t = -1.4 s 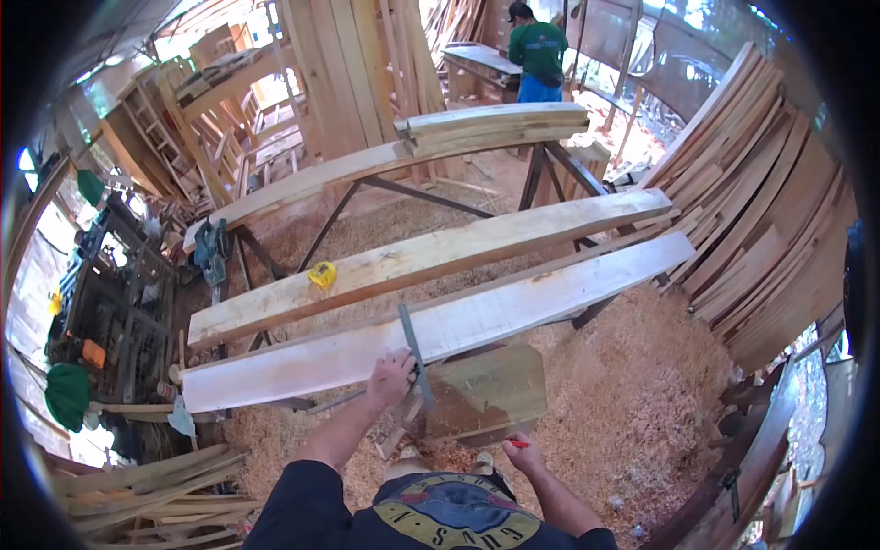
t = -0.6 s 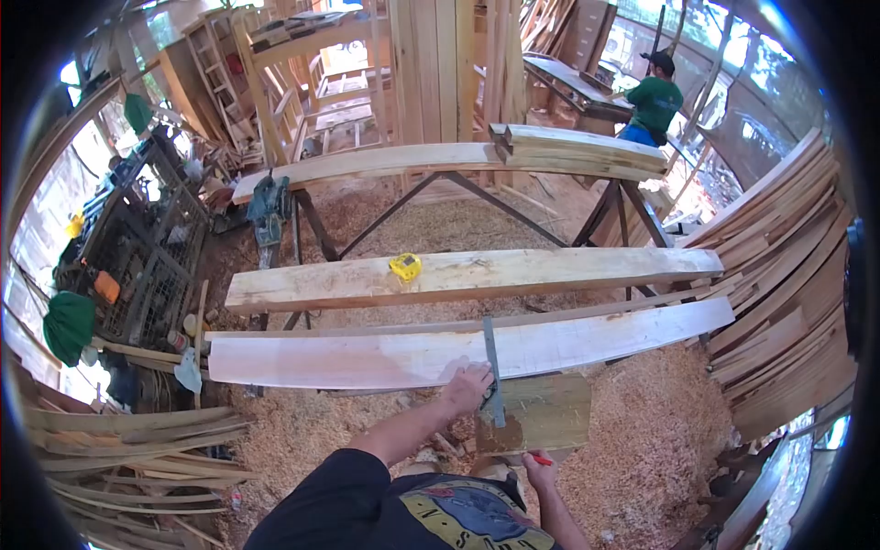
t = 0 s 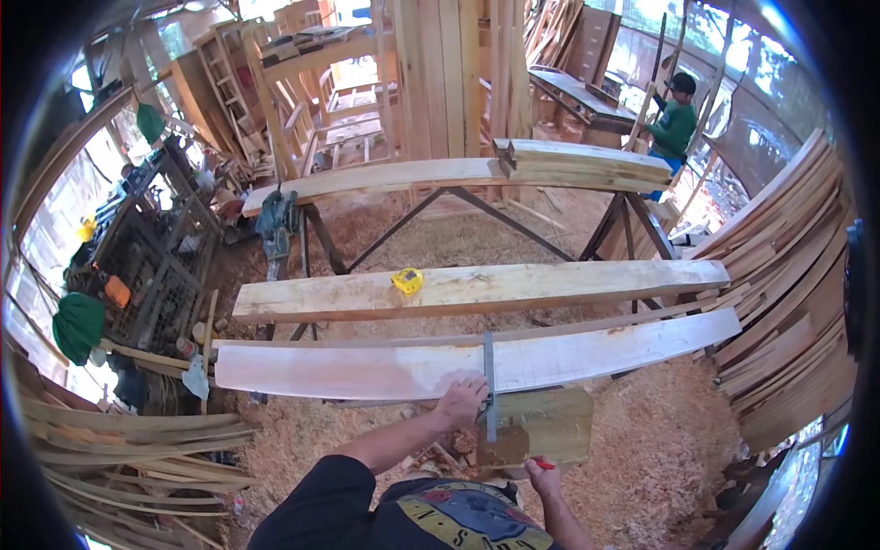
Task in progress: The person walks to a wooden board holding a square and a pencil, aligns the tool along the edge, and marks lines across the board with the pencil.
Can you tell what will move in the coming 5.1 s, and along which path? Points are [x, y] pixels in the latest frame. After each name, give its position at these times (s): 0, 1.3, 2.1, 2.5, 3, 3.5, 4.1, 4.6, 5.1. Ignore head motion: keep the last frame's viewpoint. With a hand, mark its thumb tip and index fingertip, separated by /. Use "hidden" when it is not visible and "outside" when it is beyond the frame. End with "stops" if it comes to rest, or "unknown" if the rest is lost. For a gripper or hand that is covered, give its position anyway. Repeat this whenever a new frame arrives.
red carpenter pencil: [543, 463] [540, 471] [535, 471] [532, 469] [529, 462] [525, 428] [511, 417] stops
right hand: [527, 462]/[531, 460] [523, 468]/[528, 469] [524, 466]/[525, 466] [522, 462]/[522, 461] [519, 455]/[519, 456] [514, 416]/[510, 414] [501, 401]/[498, 400] stops

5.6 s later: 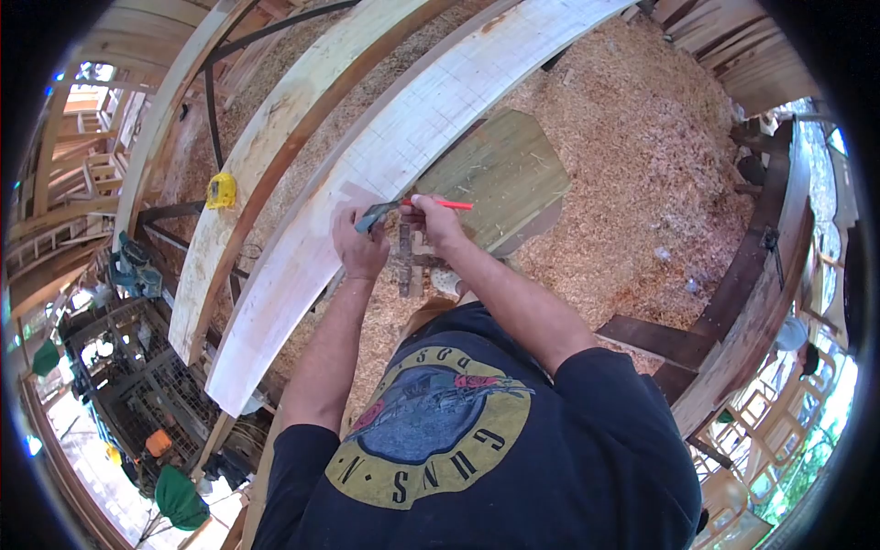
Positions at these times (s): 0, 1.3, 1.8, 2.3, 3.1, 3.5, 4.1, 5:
metal combination square: [375, 212] [375, 212] [374, 213] [361, 240] [358, 235] [368, 260] [353, 228] [369, 220]
red carpenter pencil: [440, 203] [444, 197] [442, 199] [501, 219] [488, 225] [489, 225] [491, 224] [496, 218]
left hand: [382, 220]/[375, 211] [381, 221]/[375, 212] [382, 220]/[376, 210] [373, 243]/[360, 233] [359, 243]/[352, 232] [379, 268]/[372, 243] [355, 255]/[350, 237] [376, 251]/[367, 234]
right hand: [414, 196]/[409, 200] [422, 192]/[411, 198] [415, 193]/[407, 198] [478, 214]/[468, 221] [466, 223]/[457, 230] [466, 222]/[462, 234] [472, 223]/[469, 232] [476, 222]/[478, 233]

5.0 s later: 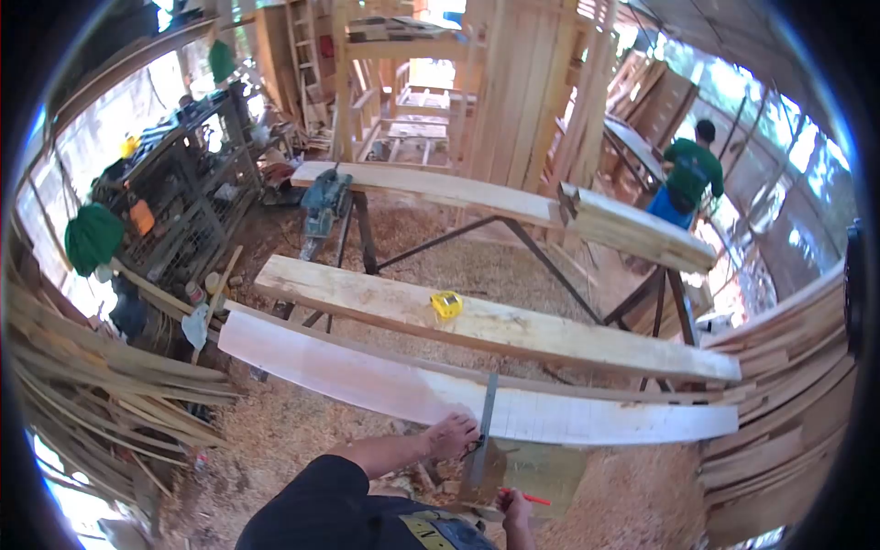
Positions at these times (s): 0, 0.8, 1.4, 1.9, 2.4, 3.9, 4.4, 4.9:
red carpenter pencil: [525, 496] [540, 479] [512, 466] [494, 468] [480, 467] [483, 468] [528, 460] [517, 403]
right hand: [513, 488]/[507, 494] [522, 474]/[516, 480] [498, 476]/[494, 474] [476, 472]/[474, 469] [465, 473]/[464, 467] [467, 473]/[466, 468] [524, 448]/[512, 448] [510, 399]/[510, 391]

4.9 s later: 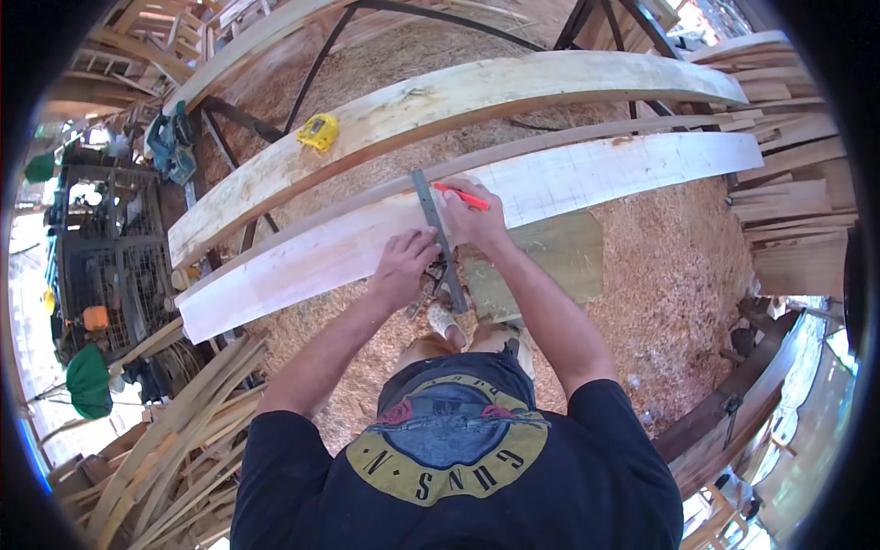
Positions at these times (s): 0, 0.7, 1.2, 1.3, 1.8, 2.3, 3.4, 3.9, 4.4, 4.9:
metal combination square: [439, 242] [439, 242] [440, 243] [439, 242] [439, 242] [440, 243] [441, 247] [409, 242] [431, 251] [432, 252]
red carpenter pencil: [462, 195] [457, 197] [454, 201] [454, 201] [470, 242] [473, 234] [518, 310] [521, 314] [517, 319] [513, 311]
left hand: [423, 277]/[437, 247] [421, 278]/[437, 247] [424, 276]/[437, 249] [422, 278]/[438, 248] [423, 279]/[437, 249] [422, 278]/[438, 248] [426, 270]/[433, 249] [421, 268]/[412, 250] [430, 260]/[433, 248] [434, 258]/[433, 249]
right hand: [450, 195]/[445, 184] [447, 200]/[444, 190] [445, 201]/[442, 192] [444, 200]/[442, 190] [459, 240]/[456, 232] [461, 230]/[460, 219] [506, 308]/[507, 298] [510, 311]/[510, 304] [508, 316]/[507, 310] [504, 307]/[502, 299]

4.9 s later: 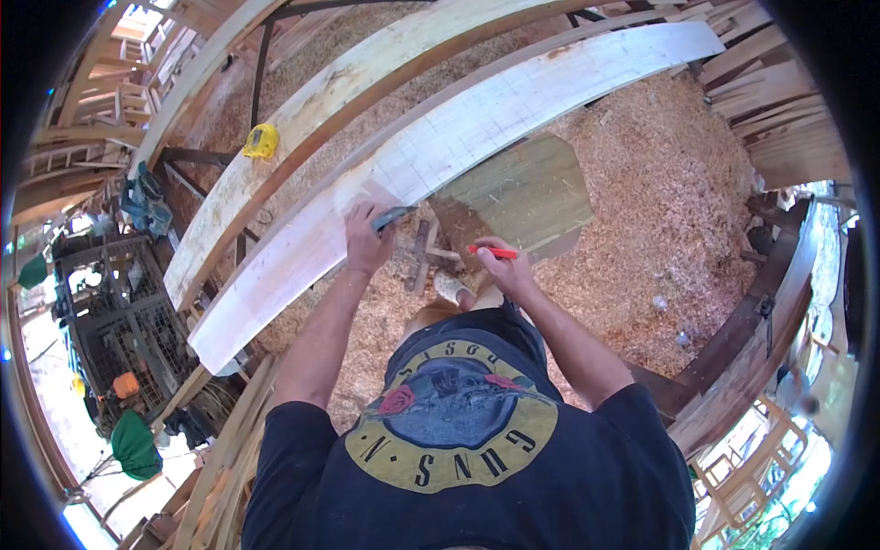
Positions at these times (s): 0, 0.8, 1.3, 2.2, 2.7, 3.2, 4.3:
red carpenter pencil: [494, 252] [454, 213] [450, 212] [457, 213] [452, 209] [470, 210] [459, 238]
right hand: [482, 249]/[480, 243] [437, 208]/[436, 205] [434, 206]/[431, 205] [442, 203]/[434, 205] [436, 203]/[430, 209] [460, 206]/[453, 202] [462, 256]/[461, 245]

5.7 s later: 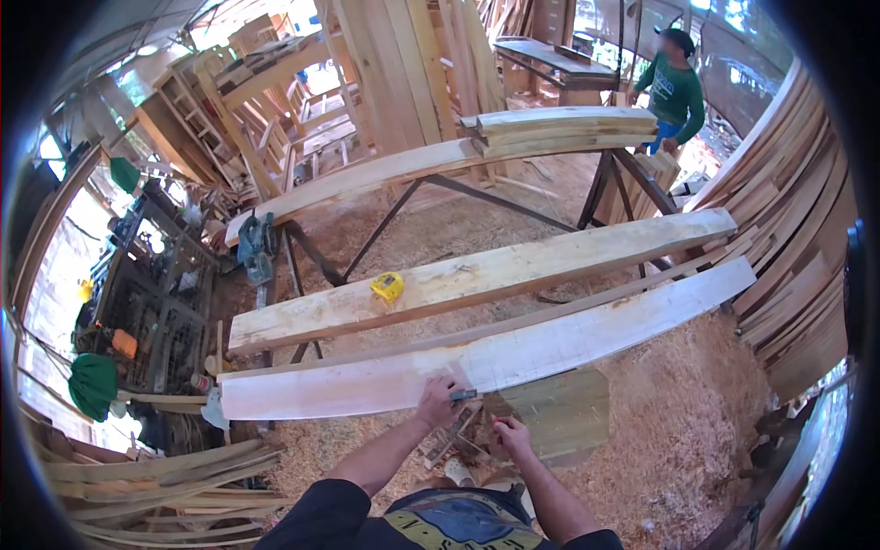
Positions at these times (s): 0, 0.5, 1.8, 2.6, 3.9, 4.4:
red carpenter pencil: [496, 423] [494, 421] [491, 410] [488, 405] [508, 447] [508, 449]
left hand: [464, 402]/[465, 393] [463, 401]/[463, 395] [465, 400]/[468, 394] [465, 399]/[465, 393] [431, 402]/[444, 384] [438, 414]/[452, 396]
right hand: [495, 423]/[493, 421] [495, 423]/[493, 420] [489, 414]/[488, 411] [482, 408]/[482, 406] [510, 448]/[507, 445] [509, 451]/[507, 449]

